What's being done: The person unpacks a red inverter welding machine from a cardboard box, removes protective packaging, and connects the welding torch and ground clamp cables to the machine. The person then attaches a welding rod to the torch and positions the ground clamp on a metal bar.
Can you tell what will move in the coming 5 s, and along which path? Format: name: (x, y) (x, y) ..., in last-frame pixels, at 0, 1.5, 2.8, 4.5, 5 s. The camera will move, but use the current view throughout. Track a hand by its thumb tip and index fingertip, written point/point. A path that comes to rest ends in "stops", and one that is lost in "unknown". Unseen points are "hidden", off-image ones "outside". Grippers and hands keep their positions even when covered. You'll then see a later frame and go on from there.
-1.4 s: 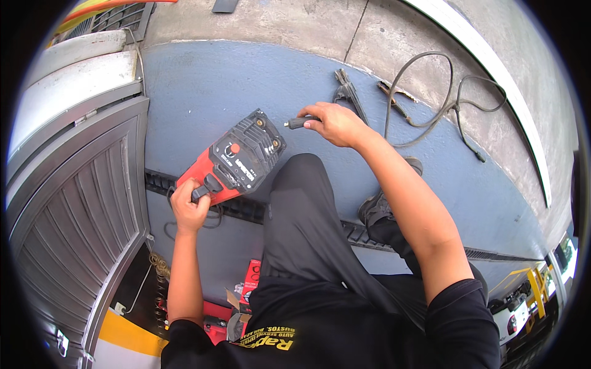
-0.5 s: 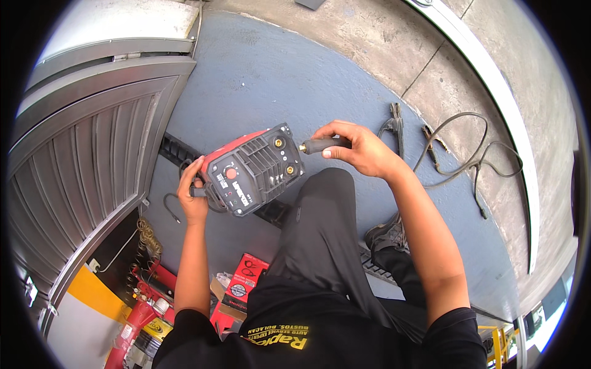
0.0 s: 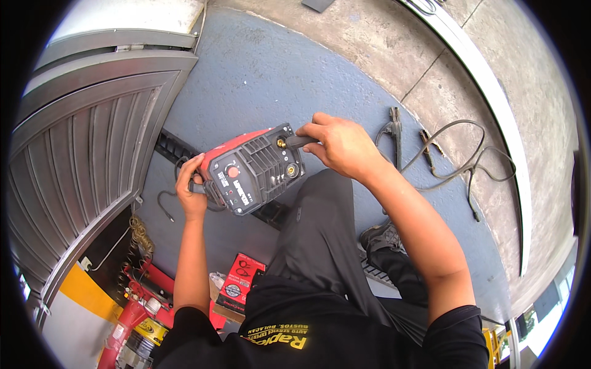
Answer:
red inverter welding machine: (251, 170) (255, 161) (272, 141) (296, 150) (271, 139)
black ground clamp cable: (454, 123) (452, 126) (455, 119) (423, 128) (423, 128)
black electrode holder cable: (506, 155) (506, 155) (506, 155) hidden (496, 127)
left hand: (198, 170)/(202, 157) (202, 167)/(204, 155) (229, 150)/(231, 132) (313, 143)/(318, 123) (272, 157)/(248, 120)
right hand: (311, 148)/(305, 134) (288, 131)/(308, 128) (445, 131)/(446, 144) unknown

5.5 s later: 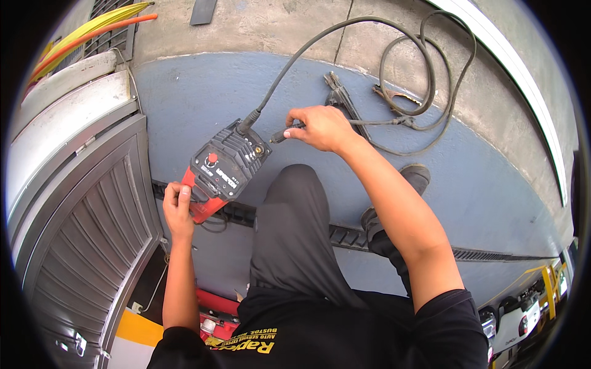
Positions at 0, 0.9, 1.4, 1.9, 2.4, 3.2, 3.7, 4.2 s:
red inverter welding machine: (223, 171) (211, 192) (211, 191) (211, 191) (205, 194) (194, 192) (194, 190) (177, 209)
black ground clamp cable: (392, 24) (392, 24) (392, 24) (392, 24) (392, 24) (292, 55) (253, 107) (43, 104)
black electrode holder cable: (439, 13) (386, 15) (375, 13) (369, 17) (408, 13) (416, 8) stops
left hand: (191, 185)/(187, 191) (168, 200)/(173, 215) (171, 198)/(175, 214) (173, 195)/(176, 212) (172, 193)/(176, 211) (162, 199)/(168, 216) (167, 188)/(172, 204) (247, 188)/(244, 180)
right hand: (290, 134)/(294, 125) (267, 179)/(262, 170) (266, 174)/(259, 170) (256, 180)/(255, 176) (257, 163)/(262, 149) (313, 110)/(318, 98) (369, 65)/(363, 59) (376, 133)/(386, 105)

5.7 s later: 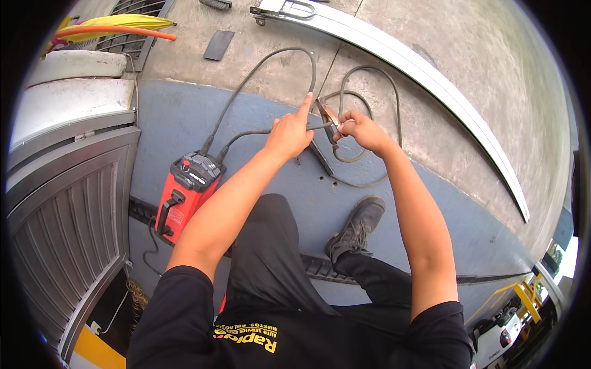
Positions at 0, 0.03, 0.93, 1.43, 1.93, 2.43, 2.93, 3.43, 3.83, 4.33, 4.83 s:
copper ground clamp: (328, 120) (328, 119) (333, 125) (378, 135) (537, 170) (547, 182) (343, 120) (348, 119) (305, 107) (279, 85) hidden
black ground clamp cable: (300, 50) (300, 50) (300, 50) (292, 67) (321, 104) (326, 99) (237, 48) (276, 51) (276, 51) (259, 55) (181, 39)
black electrode holder cable: (356, 68) (356, 68) (345, 59) (344, 53) (339, 56) (339, 56) (339, 56) (332, 64) (322, 68) (327, 66) (355, 122)
left hand: (312, 136)/(308, 95) (312, 135)/(307, 96) (300, 93)/(291, 90) (326, 104)/(325, 84) (303, 100)/(310, 90) (291, 72)/(289, 66) (170, 45)/(164, 49) (284, 124)/(280, 115) (265, 156)/(267, 150) (296, 101)/(299, 81) unknown
right hand: (338, 128)/(340, 129) (338, 126)/(340, 127) (349, 127)/(356, 116) (385, 152)/(391, 136) (527, 186)/(541, 167) (543, 193)/(538, 176) (350, 136)/(358, 117) (348, 137)/(357, 118) (307, 126)/(317, 101) (282, 117)/(305, 77) (330, 164)/(355, 149)

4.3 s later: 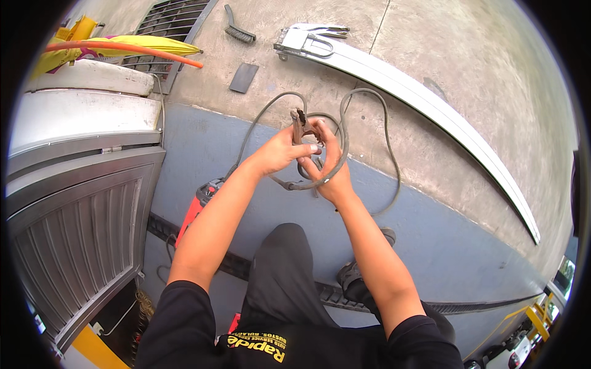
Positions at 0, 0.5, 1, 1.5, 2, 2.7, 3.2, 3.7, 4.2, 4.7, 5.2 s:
copper ground clamp: (300, 128) (42, 89) (238, 53) (258, 44) (268, 46) (272, 42) (271, 43) (263, 42) (263, 43) (246, 39) (245, 68)
black ground clamp cable: (282, 95) (207, 71) (223, 101) (228, 96) (232, 97) (232, 94) (232, 95) (232, 94) (232, 95) (231, 95) (222, 110)
black electrode holder cable: (344, 115) (370, 161) (368, 147) stops
left hand: (316, 146)/(319, 125) (75, 59)/(72, 61) (233, 67)/(224, 47) (243, 49)/(242, 38) (256, 34)/(259, 29) (261, 30)/(258, 33) (260, 32)/(261, 31) (248, 31)/(252, 28) (239, 44)/(253, 30) (240, 59)/(238, 42) (232, 88)/(234, 61)
right hand: (303, 159)/(324, 122) (345, 200)/(369, 186) (389, 199)/(394, 191) (387, 192)/(392, 189) stops

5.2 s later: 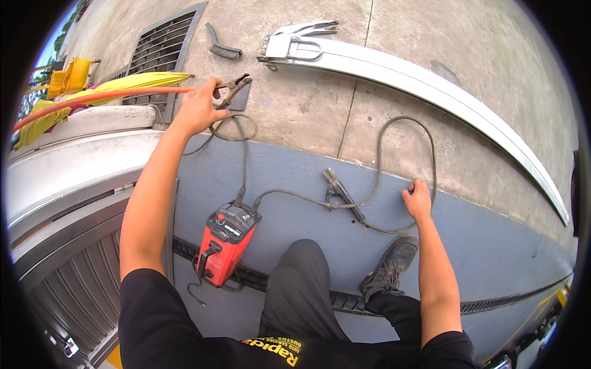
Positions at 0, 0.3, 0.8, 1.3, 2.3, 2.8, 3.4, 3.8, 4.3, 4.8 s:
copper ground clamp: (233, 89) (229, 88) (228, 88) (228, 77) (255, 55) (262, 56) (248, 51) stops
black ground clamp cable: (222, 135) (218, 131) (217, 132) (220, 124) (231, 114) stops
left hand: (224, 113)/(220, 85) (215, 104)/(216, 78) (216, 103)/(217, 76) (217, 94)/(217, 70) (234, 52)/(244, 43) (244, 53)/(249, 49) (222, 27)/(212, 25) (211, 143)/(210, 133) (286, 194)/(282, 183) (307, 166)/(281, 139)
right hand: (405, 192)/(413, 189) (405, 192)/(413, 189) (406, 192)/(413, 189) (406, 193)/(413, 189) (405, 193)/(412, 190) (405, 193)/(412, 190) (404, 193)/(412, 190) (405, 193)/(412, 190) (402, 176)/(408, 171) (279, 63)/(283, 37)

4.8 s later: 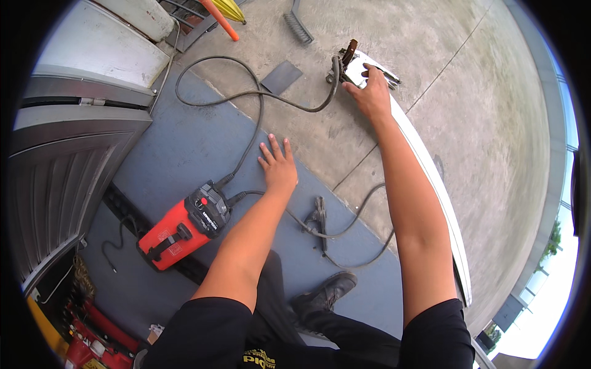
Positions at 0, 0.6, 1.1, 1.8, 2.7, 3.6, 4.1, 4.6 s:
copper ground clamp: (345, 61) (344, 59) (345, 58) (407, 183) (339, 295) (345, 363) (340, 349) outside
black ground clamp cable: (259, 92) (259, 92) (262, 92) (290, 138) (245, 199) (241, 216) (244, 211) (247, 223)
right hand: (345, 84)/(365, 66) (330, 77)/(343, 65) (341, 63)/(347, 48) (383, 155)/(385, 141) (355, 263)/(342, 241) (346, 332)/(339, 305) (353, 321)/(337, 305) (352, 347)/(328, 339)

